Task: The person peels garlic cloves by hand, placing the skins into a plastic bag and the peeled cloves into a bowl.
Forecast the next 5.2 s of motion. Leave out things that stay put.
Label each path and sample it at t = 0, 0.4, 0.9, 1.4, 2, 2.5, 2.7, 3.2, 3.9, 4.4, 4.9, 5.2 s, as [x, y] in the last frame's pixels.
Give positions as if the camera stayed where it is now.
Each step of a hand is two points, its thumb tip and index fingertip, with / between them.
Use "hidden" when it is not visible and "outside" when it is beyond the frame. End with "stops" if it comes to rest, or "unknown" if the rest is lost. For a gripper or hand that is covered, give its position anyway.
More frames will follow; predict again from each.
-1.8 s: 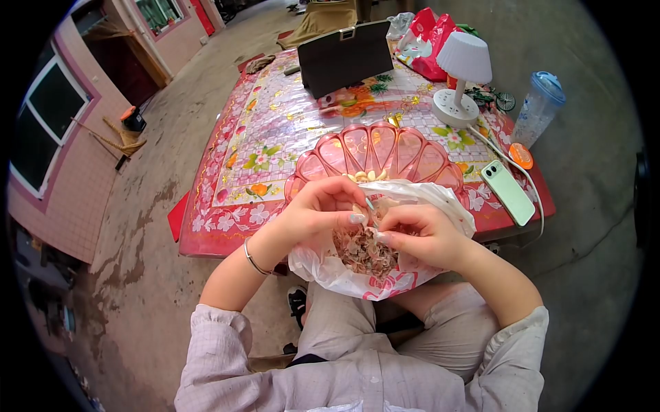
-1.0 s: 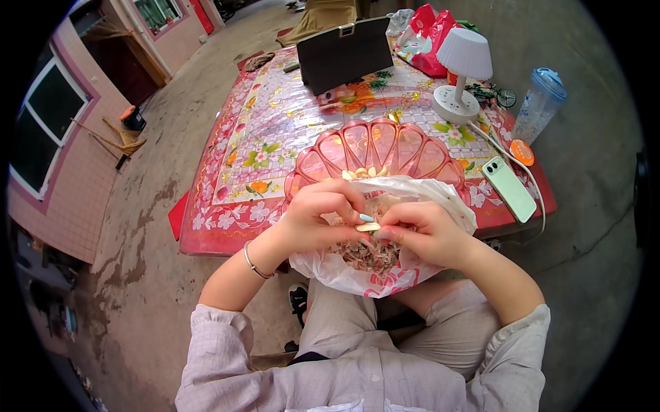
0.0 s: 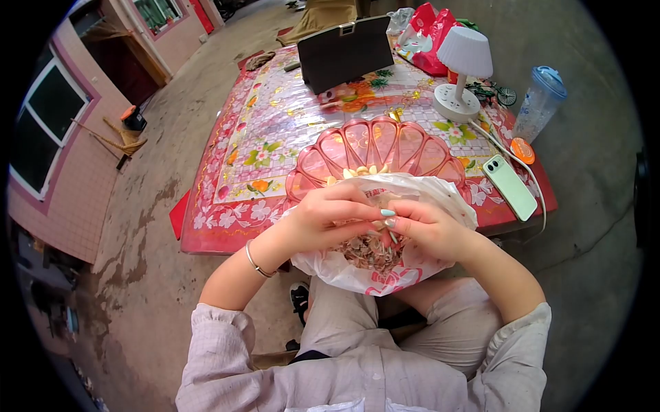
garlic clove: [379, 224] [375, 215] [376, 208] [374, 216] [371, 214] [371, 217] [371, 214] [375, 218] [380, 220] [373, 217] stops
left hand: [370, 228]/[378, 213] [360, 219]/[367, 202] [367, 203]/[377, 190] [366, 207]/[365, 201] [362, 206]/[355, 201] [363, 225]/[348, 215] [364, 222]/[347, 213] [372, 227]/[349, 223] [370, 224]/[376, 213] [364, 225]/[371, 207] stops
right hand: [388, 219]/[381, 231] [392, 220]/[385, 236] [381, 229]/[384, 222] [379, 230]/[385, 220] [385, 227]/[376, 222] [387, 221]/[382, 221] [389, 219]/[382, 218] [389, 214]/[383, 221] [387, 217]/[387, 219] [387, 215]/[380, 219] [386, 217]/[378, 221] [388, 221]/[380, 225]

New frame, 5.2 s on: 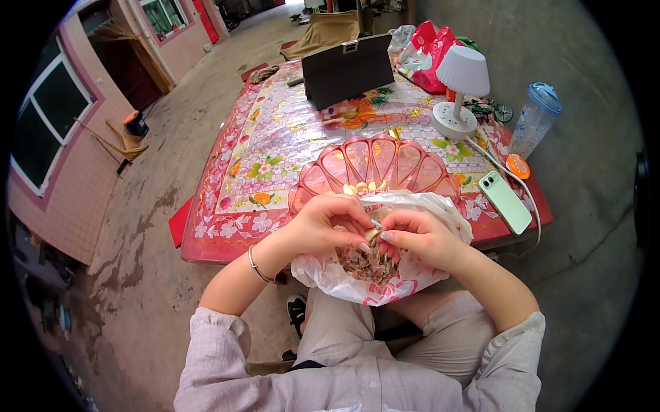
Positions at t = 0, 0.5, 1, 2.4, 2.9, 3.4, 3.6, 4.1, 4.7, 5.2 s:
left hand: [363, 241]/[368, 224] [364, 239]/[373, 221] [359, 235]/[368, 215] [366, 247]/[361, 233] [369, 245]/[368, 236] [368, 233]/[376, 215] [365, 236]/[376, 220] [357, 231]/[359, 213] [358, 230]/[358, 213] [365, 223]/[374, 214]
right hand: [386, 234]/[378, 238] [390, 234]/[383, 237] [385, 237]/[381, 243] [385, 241]/[382, 250] [387, 236]/[383, 247] [387, 230]/[380, 241] [383, 229]/[380, 243] [386, 231]/[385, 244] [378, 246]/[377, 233] [385, 232]/[379, 235]

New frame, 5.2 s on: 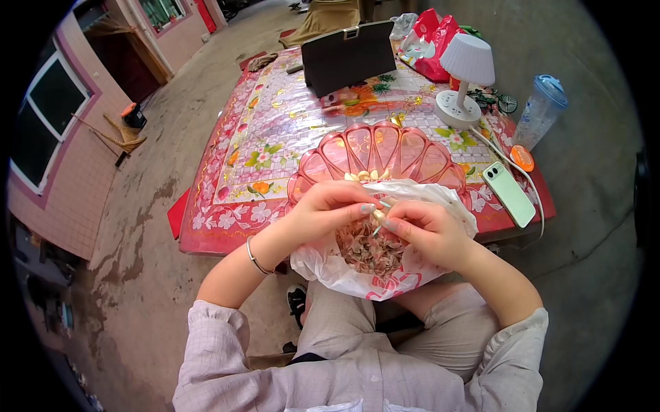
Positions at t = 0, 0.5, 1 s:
garlic clove: [378, 215] [369, 219] [370, 226]
left hand: [368, 214]/[377, 205] [368, 231]/[381, 212] [367, 242]/[374, 216]
right hand: [389, 224]/[383, 227] [384, 237]/[383, 230] [387, 235]/[386, 233]

